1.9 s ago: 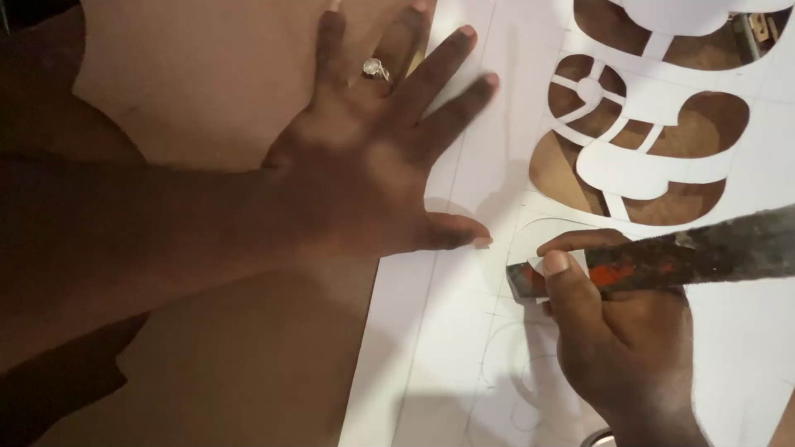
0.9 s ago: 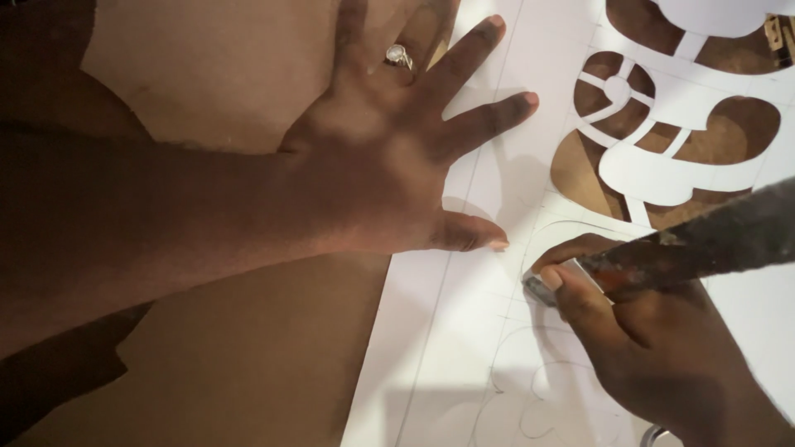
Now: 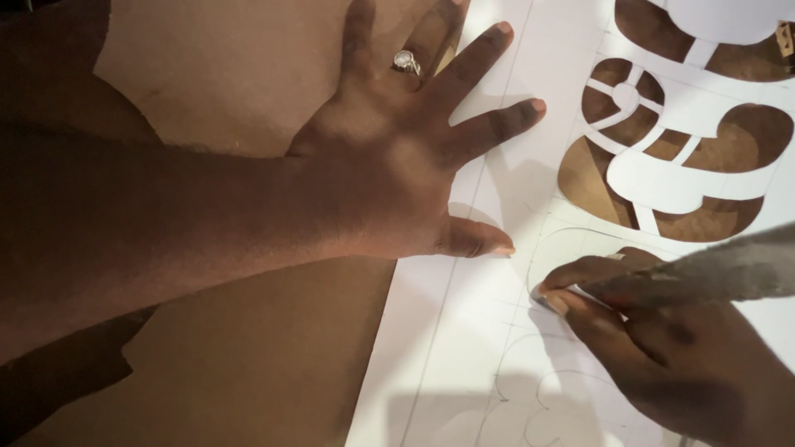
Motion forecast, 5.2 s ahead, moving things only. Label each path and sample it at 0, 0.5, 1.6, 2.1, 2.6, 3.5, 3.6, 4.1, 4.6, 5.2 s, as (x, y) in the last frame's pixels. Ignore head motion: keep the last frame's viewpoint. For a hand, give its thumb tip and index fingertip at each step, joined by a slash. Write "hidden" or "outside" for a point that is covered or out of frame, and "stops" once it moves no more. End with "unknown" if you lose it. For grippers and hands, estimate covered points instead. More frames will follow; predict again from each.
long metal cutting blade with red mark: (686, 278) (686, 295) (683, 315) (685, 333) (690, 360) (760, 328) (762, 303) (758, 288) (775, 277) outside
small curved white paper cutout: hidden hidden hidden hidden hidden (554, 267) (554, 267) (554, 267) (576, 273) (580, 298)
left hand: (496, 249)/(537, 99) (498, 251)/(537, 100) (493, 252)/(535, 101) (494, 250)/(535, 100) (494, 249)/(536, 102) (495, 250)/(531, 113) (494, 250)/(530, 113) (494, 253)/(531, 115) (495, 249)/(531, 121) (548, 288)/(574, 261)
right hand: (563, 303)/(561, 298) (572, 314)/(556, 294) (572, 316)/(559, 305) (580, 328)/(560, 309) (594, 340)/(573, 318) (643, 295)/(632, 285) (643, 279)/(633, 270) (623, 275)/(604, 287) (647, 273)/(636, 283) (657, 291)/(650, 280)

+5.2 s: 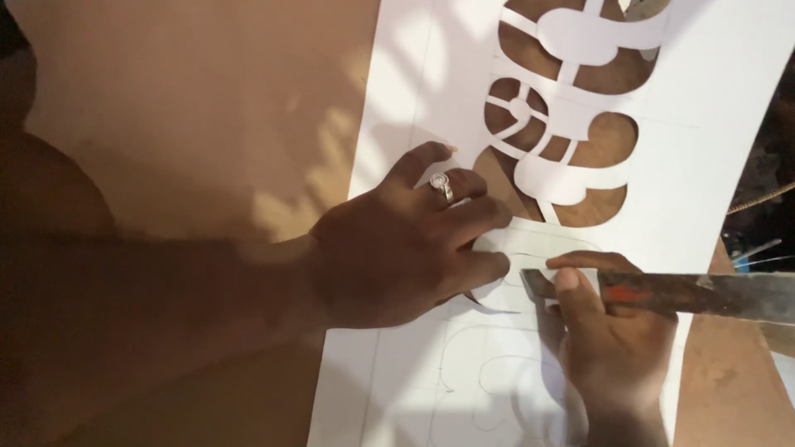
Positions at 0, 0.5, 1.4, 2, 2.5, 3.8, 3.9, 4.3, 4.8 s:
long metal cutting blade with red mark: (677, 293) (689, 307) (687, 306) (685, 309) (686, 309) (638, 292) (635, 289) (632, 276) (630, 267)
small curved white paper cutout: (492, 293) hidden hidden (523, 292) hidden hidden hidden hidden hidden
left hand: (471, 286)/(490, 259) (503, 290)/(489, 290) (519, 303)/(512, 293) (486, 300)/(476, 292) (469, 292)/(459, 286) (489, 267)/(547, 146) (490, 265)/(550, 145) (490, 267)/(547, 149) (488, 259)/(548, 151)
right hand: (563, 275)/(557, 267) (574, 275)/(571, 266) (578, 271)/(572, 265) (574, 274)/(571, 267) (578, 272)/(571, 265) (533, 278)/(523, 273) (529, 274)/(519, 268) (524, 272)/(515, 273) (528, 268)/(517, 270)

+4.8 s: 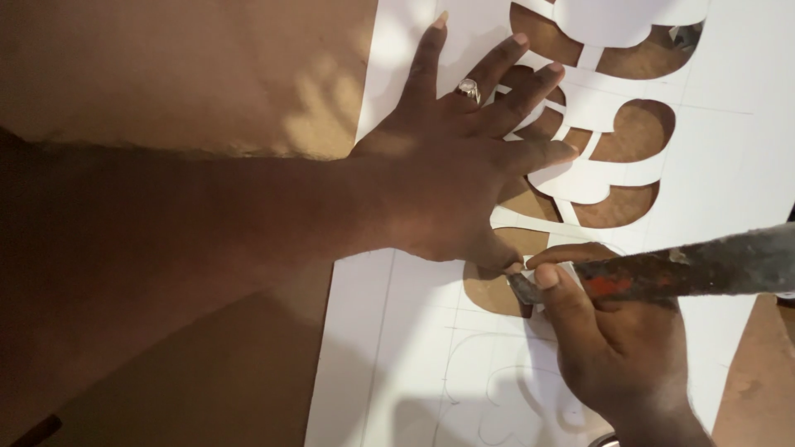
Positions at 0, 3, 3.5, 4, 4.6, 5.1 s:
long metal cutting blade with red mark: (668, 272) hidden hidden hidden (763, 264) (741, 249)
left hand: (503, 262)/(572, 142) (527, 303)/(556, 235) (517, 284)/(558, 230) (524, 306)/(565, 239) (518, 308)/(563, 250) (519, 309)/(560, 248)

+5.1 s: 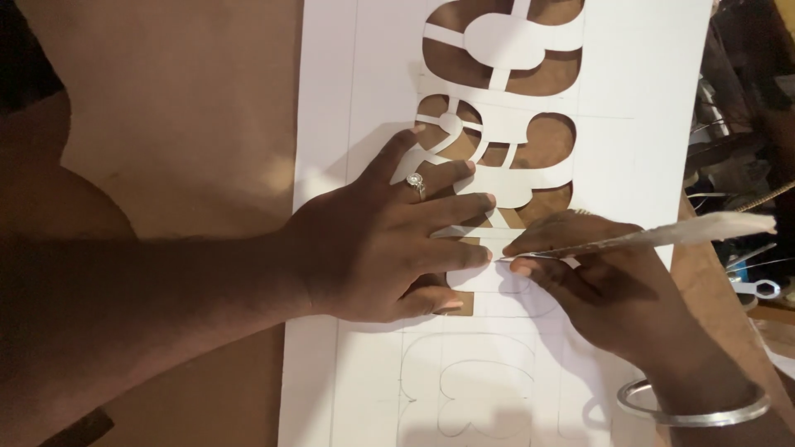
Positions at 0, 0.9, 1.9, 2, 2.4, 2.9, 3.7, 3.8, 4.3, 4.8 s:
long metal cutting blade with red mark: (634, 240) (599, 227) (602, 218) (606, 217) (619, 214) (633, 211) (651, 212) (653, 211) (664, 219) (672, 240)
left hand: (452, 313)/(480, 256) (450, 309)/(480, 257) (450, 307)/(475, 261) (450, 307)/(474, 261) (447, 306)/(475, 260) (447, 303)/(474, 260) (449, 293)/(472, 253) stops
right hand: (525, 275)/(515, 251) (510, 255)/(506, 247) (520, 262)/(516, 253) (518, 261)/(517, 253) (537, 266)/(528, 257) (538, 263)/(534, 257) (543, 260)/(548, 267) (544, 261)/(549, 267) (545, 266)/(563, 280) (550, 267)/(576, 312)

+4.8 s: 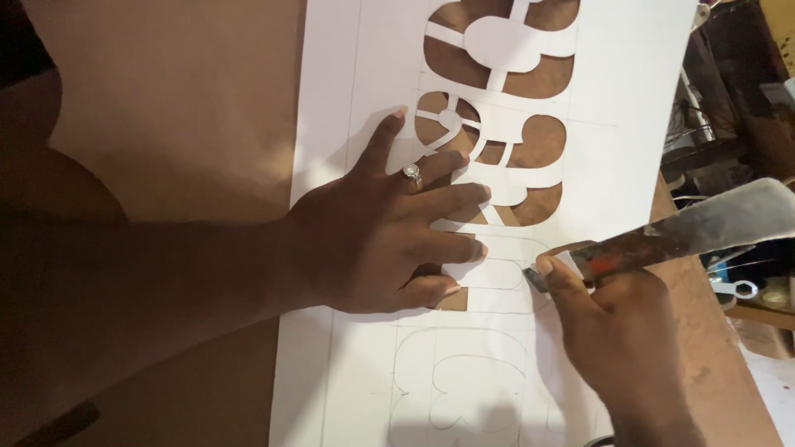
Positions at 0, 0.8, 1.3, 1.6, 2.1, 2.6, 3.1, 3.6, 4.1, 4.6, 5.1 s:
long metal cutting blade with red mark: (662, 240) (666, 274) (661, 297) (658, 308) (655, 326) (641, 332) (632, 339) (629, 341) (636, 371) (683, 363) (645, 242)
right hand: (544, 264)/(568, 308) (546, 277)/(551, 328) (542, 283)/(530, 313) (543, 280)/(533, 304) (538, 287)/(533, 291) (532, 290)/(523, 294) (533, 291)/(524, 294) (531, 289)/(520, 293) (535, 309)/(512, 316) (583, 307)/(565, 307) (537, 247)/(536, 238)

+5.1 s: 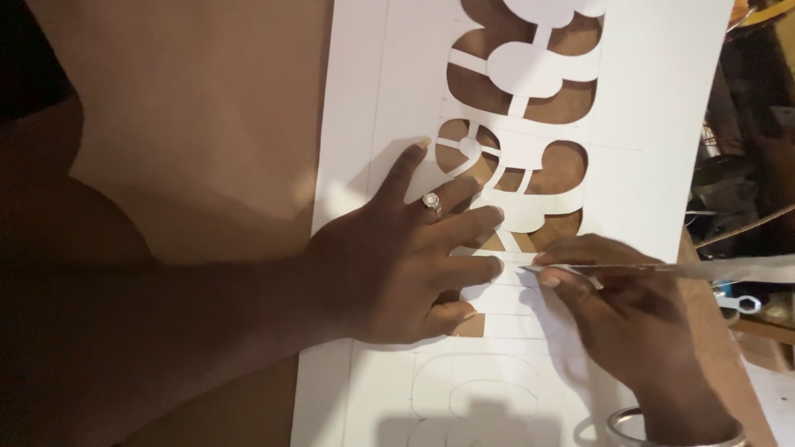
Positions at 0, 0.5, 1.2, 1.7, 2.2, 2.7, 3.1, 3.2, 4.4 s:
long metal cutting blade with red mark: (665, 269) (781, 338) (785, 329) (779, 335) (739, 355) (749, 317) (626, 252) (625, 249) (590, 237)
large white paper stencil sheet: (511, 257) (511, 257) (511, 257) (511, 257) (500, 273) (492, 274) stops
left hand: (461, 314)/(483, 268) (465, 312)/(490, 261) (206, 97)/(150, 64) (267, 56)/outside (409, 149)/(347, 24) (465, 261)/(502, 187) (451, 281)/(490, 188) (448, 281)/(484, 189) (447, 279)/(500, 191)
right hand: (554, 270)/(551, 260) (695, 294)/(679, 297) (681, 291)/(662, 294) (671, 295)/(652, 300) (632, 304)/(629, 303) (677, 289)/(659, 296) (532, 283)/(526, 266) (530, 282)/(523, 267) (509, 273)/(507, 269)

